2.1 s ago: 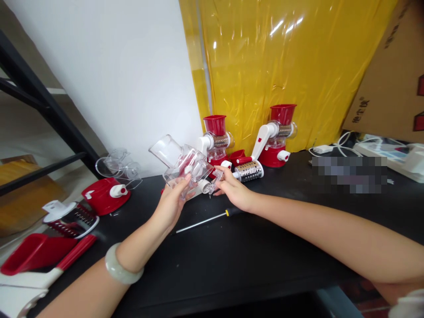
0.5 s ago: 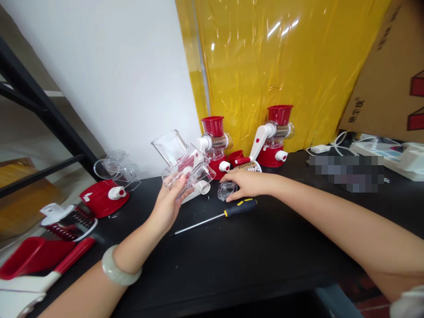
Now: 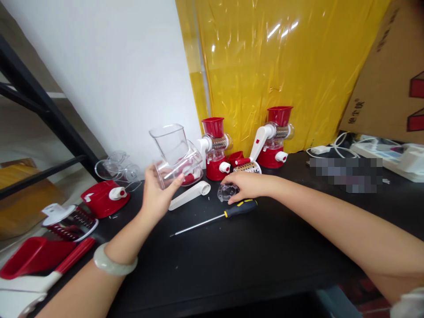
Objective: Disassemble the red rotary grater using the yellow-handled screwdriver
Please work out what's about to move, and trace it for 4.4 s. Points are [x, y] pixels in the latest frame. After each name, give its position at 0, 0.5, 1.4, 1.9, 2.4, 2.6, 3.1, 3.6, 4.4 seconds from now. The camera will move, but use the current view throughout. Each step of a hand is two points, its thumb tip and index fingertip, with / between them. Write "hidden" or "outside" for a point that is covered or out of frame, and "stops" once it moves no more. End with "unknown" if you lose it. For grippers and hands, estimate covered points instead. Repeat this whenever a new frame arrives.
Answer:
clear plastic grater housing: [176, 159] [153, 160] [155, 168] stops
small clear plastic piece: [227, 192] [227, 192] [227, 193] [227, 192] [226, 188] [233, 162] [239, 150] [235, 150] [231, 157]
left hand: [184, 177]/[164, 163] [162, 171]/[137, 166] unknown
right hand: [229, 204]/[221, 186] [230, 204]/[221, 188] [232, 204]/[220, 187] [232, 204]/[220, 187] [229, 200]/[218, 182] [231, 170]/[227, 158] [235, 152]/[239, 154] [234, 157]/[234, 151] [231, 156]/[229, 159]

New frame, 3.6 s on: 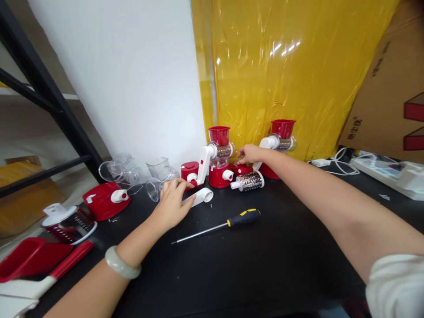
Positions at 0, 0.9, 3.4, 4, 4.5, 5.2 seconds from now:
white crank handle with red grip: [194, 200] [190, 200] [185, 187] [188, 192] [189, 190] [175, 191]
yellow and black screwdriver: [219, 226] [219, 226] [219, 226] [220, 225] [221, 222] [231, 183]
left hand: [194, 195]/[193, 188] [194, 202]/[191, 199] [193, 190]/[189, 183] [192, 194]/[186, 183] [192, 190]/[187, 188] [182, 182]/[177, 178]
right hand: [237, 165]/[238, 159] [236, 164]/[233, 167] [235, 228]/[227, 209] [234, 227]/[230, 216] [235, 221]/[233, 217] [248, 190]/[243, 181]

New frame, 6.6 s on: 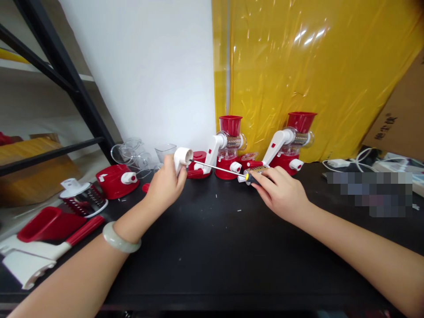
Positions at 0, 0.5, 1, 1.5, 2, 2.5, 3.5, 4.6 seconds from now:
left hand: [183, 168]/[177, 161] [187, 170]/[183, 163] [188, 172]/[183, 169] [186, 170]/[181, 168] stops
right hand: [255, 182]/[253, 174] [268, 179]/[255, 178] [257, 184]/[263, 179] [256, 182]/[252, 173] [263, 177]/[258, 159] [258, 182]/[258, 179] [257, 179]/[261, 182] [258, 180]/[259, 179]

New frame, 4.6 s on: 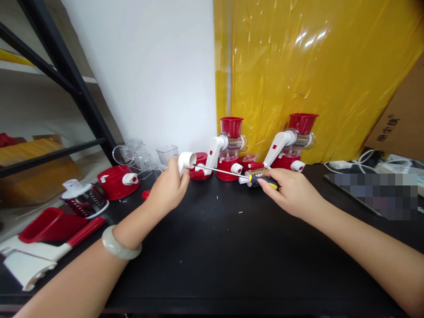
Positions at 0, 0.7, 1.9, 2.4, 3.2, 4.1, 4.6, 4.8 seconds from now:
right hand: [260, 181]/[261, 180] [260, 183]/[260, 172] [262, 182]/[265, 177] [265, 186]/[264, 182] [266, 178]/[257, 172] [261, 181]/[257, 172] [258, 187]/[261, 178] [264, 180]/[260, 174]

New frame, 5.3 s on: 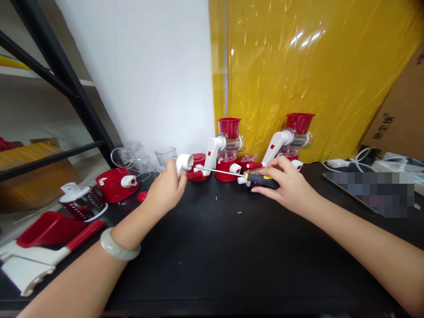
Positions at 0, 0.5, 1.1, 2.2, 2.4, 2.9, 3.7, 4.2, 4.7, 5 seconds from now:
yellow and black screwdriver: [237, 174] [239, 175] [245, 169] [243, 177] [243, 177] [244, 178] [244, 177] [238, 176] [240, 177] [237, 174]
right hand: [256, 185]/[256, 175] [261, 180]/[259, 174] [265, 177]/[263, 171] [260, 183]/[260, 181] stops

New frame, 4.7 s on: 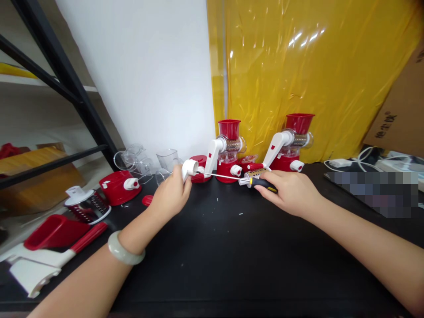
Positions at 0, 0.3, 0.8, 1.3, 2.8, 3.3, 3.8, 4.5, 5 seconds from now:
right hand: [258, 185]/[259, 180] [261, 184]/[256, 175] [272, 176]/[261, 167] [262, 181]/[258, 169] [262, 177]/[266, 172] stops

